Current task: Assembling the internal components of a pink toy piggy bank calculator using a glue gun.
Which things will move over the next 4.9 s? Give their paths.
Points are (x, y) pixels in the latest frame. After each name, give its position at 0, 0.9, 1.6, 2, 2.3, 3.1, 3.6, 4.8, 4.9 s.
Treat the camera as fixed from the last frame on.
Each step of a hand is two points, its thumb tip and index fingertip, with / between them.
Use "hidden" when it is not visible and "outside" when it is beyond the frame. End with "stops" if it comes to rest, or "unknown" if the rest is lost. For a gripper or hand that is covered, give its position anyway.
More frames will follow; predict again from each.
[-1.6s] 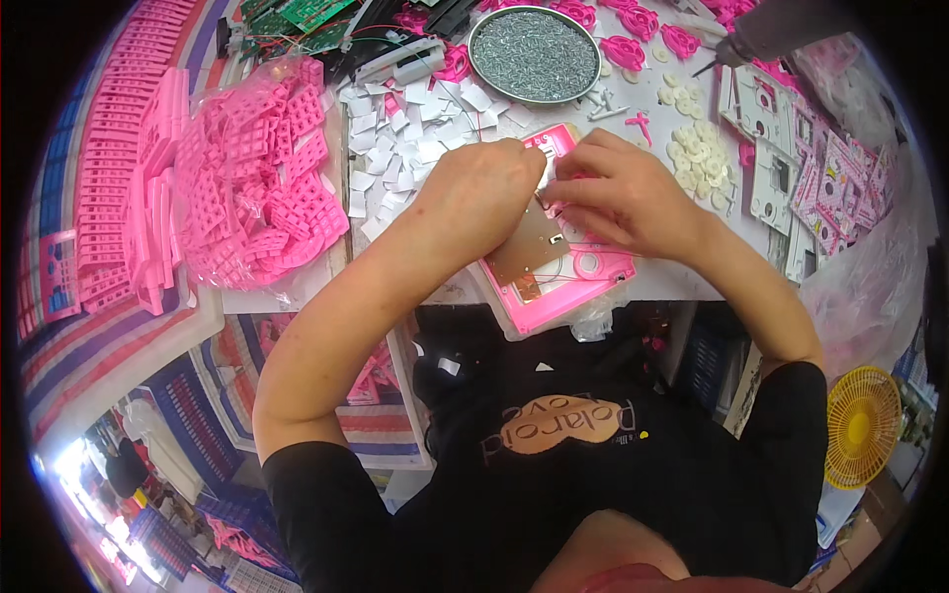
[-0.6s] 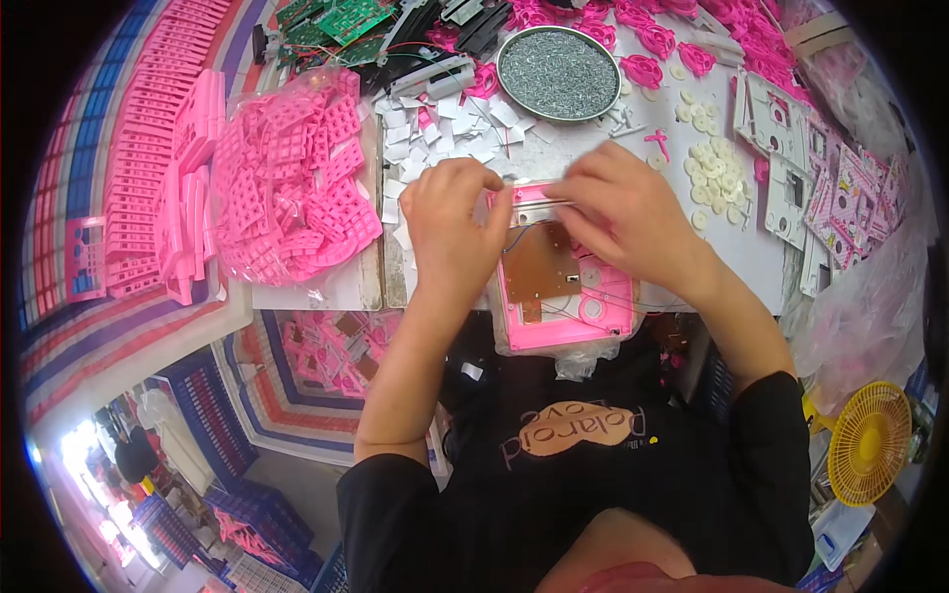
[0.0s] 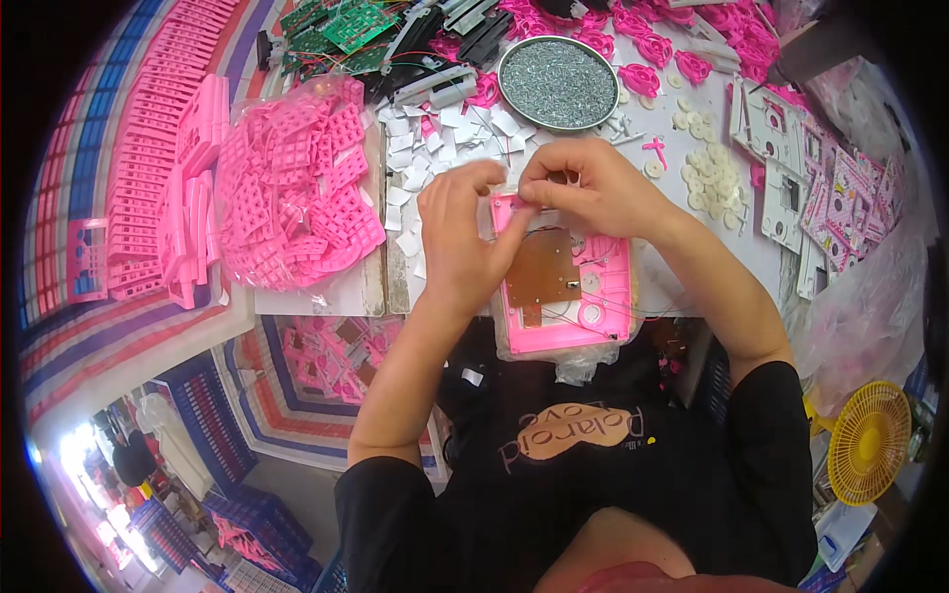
brown circuit board with wires: (541, 267) (541, 267) (542, 270) (547, 268) (545, 267) (540, 290) (539, 280) (532, 257) (532, 257)
left hand: (520, 208)/(507, 179) (523, 223)/(519, 208) (516, 231)/(512, 222) (523, 267)/(530, 258) (518, 248)/(520, 239) (526, 262)/(528, 256) (525, 276)/(531, 265) (549, 73)/(540, 73) (555, 73)/(542, 75)
right hand: (528, 196)/(527, 198) (554, 221)/(549, 197) (621, 253)/(613, 236) (631, 39)/(633, 14) (627, 13)/outside (575, 280)/(557, 245) (582, 294)/(565, 264) outside outside

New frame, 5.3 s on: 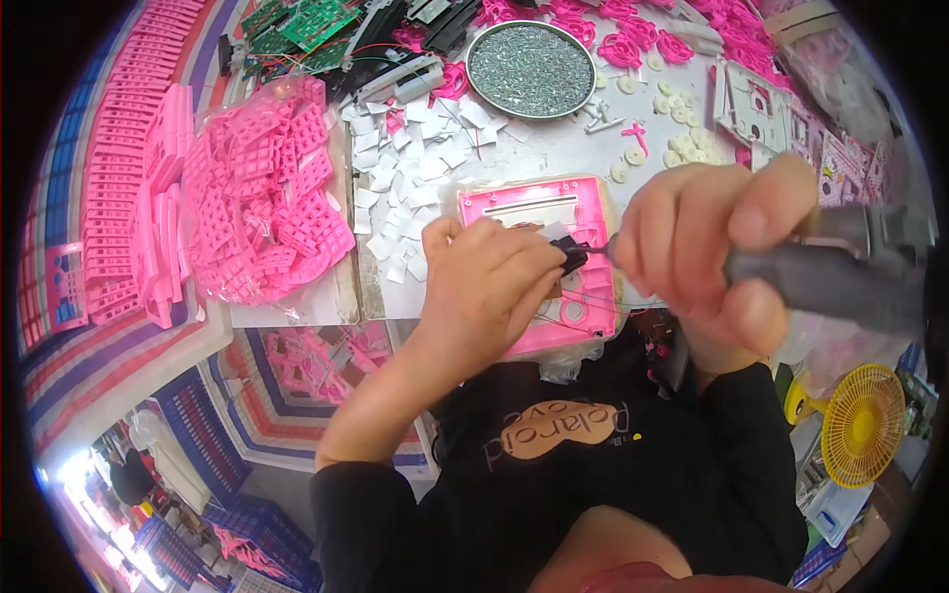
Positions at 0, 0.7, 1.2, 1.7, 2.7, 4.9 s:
black and gray motor mechanism: (558, 255) (555, 255) (537, 267) (548, 264) (532, 259) (540, 254)
dark gray electric screwdriver: (830, 279) (822, 284) (774, 251) (784, 231) hidden hidden
left hand: (549, 271)/(553, 261) (539, 274)/(534, 268) (523, 297)/(501, 263) (513, 291)/(495, 256) (501, 252)/(512, 243) (514, 291)/(507, 249)
right hand: (751, 303)/(748, 192) (679, 366)/(678, 242) (592, 299)/(601, 212) (611, 256)/(603, 164) (546, 278)/(536, 246) unknown

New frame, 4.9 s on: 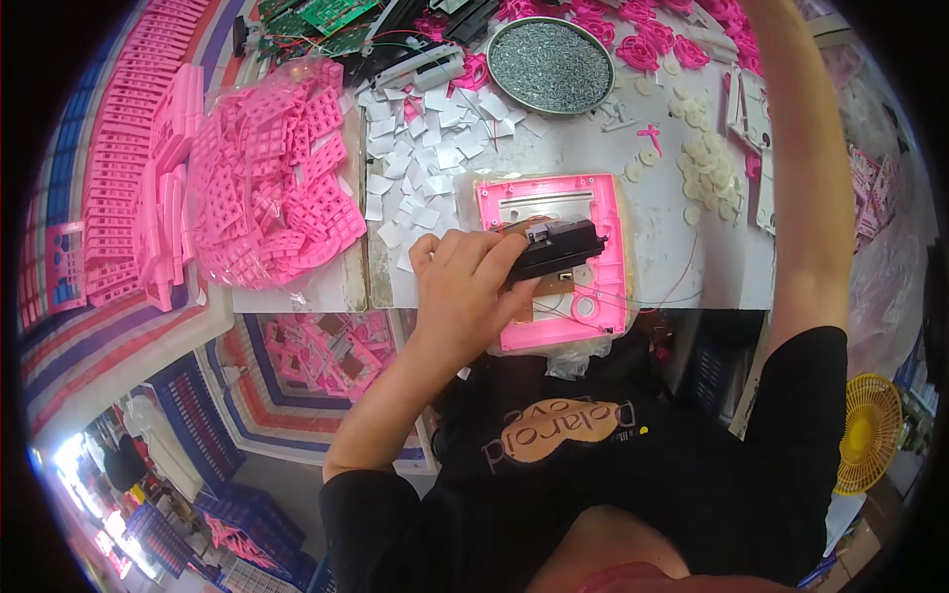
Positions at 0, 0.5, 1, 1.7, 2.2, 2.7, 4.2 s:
brown circuit board with wires: (537, 273) (537, 273) (533, 268) (527, 262) (533, 259) (557, 260) (557, 260)
black and gray motor mechanism: (552, 249) (546, 250) (535, 254) (550, 212) (547, 199) (564, 195) (571, 182)
dark gray electric screwdriver: hidden (770, 236) (747, 318) hidden hidden (808, 76) (806, 184)
left hand: (527, 284)/(523, 241) (534, 279)/(527, 231) (536, 283)/(533, 232) (540, 279)/(496, 217) (540, 275)/(523, 205) (538, 179)/(525, 155) (579, 219)/(570, 202)

